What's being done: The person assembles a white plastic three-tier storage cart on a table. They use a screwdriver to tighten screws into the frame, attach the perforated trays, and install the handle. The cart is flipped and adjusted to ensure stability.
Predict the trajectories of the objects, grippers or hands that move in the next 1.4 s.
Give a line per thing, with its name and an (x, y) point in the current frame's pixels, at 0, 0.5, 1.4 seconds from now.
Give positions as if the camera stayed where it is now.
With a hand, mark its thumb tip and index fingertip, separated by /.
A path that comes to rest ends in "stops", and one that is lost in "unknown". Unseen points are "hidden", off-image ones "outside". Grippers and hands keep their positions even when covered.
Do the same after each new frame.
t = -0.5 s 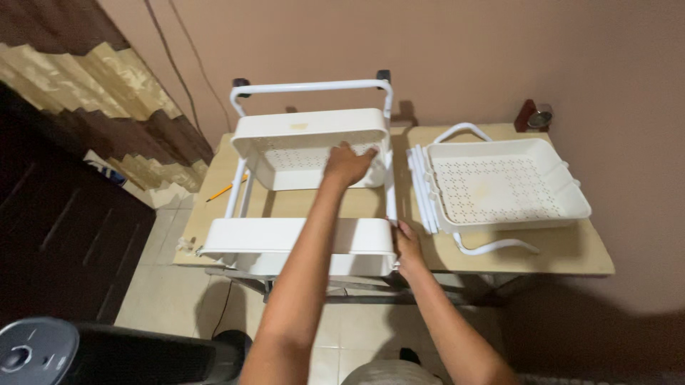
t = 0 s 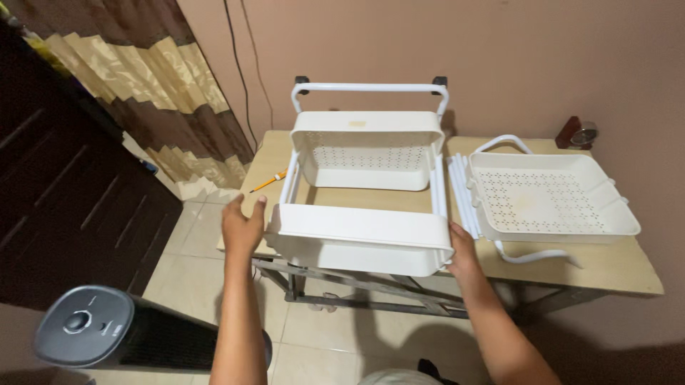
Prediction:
left hand: (262, 199)/(241, 196) (278, 216)/(279, 210) (283, 207)/(278, 200)

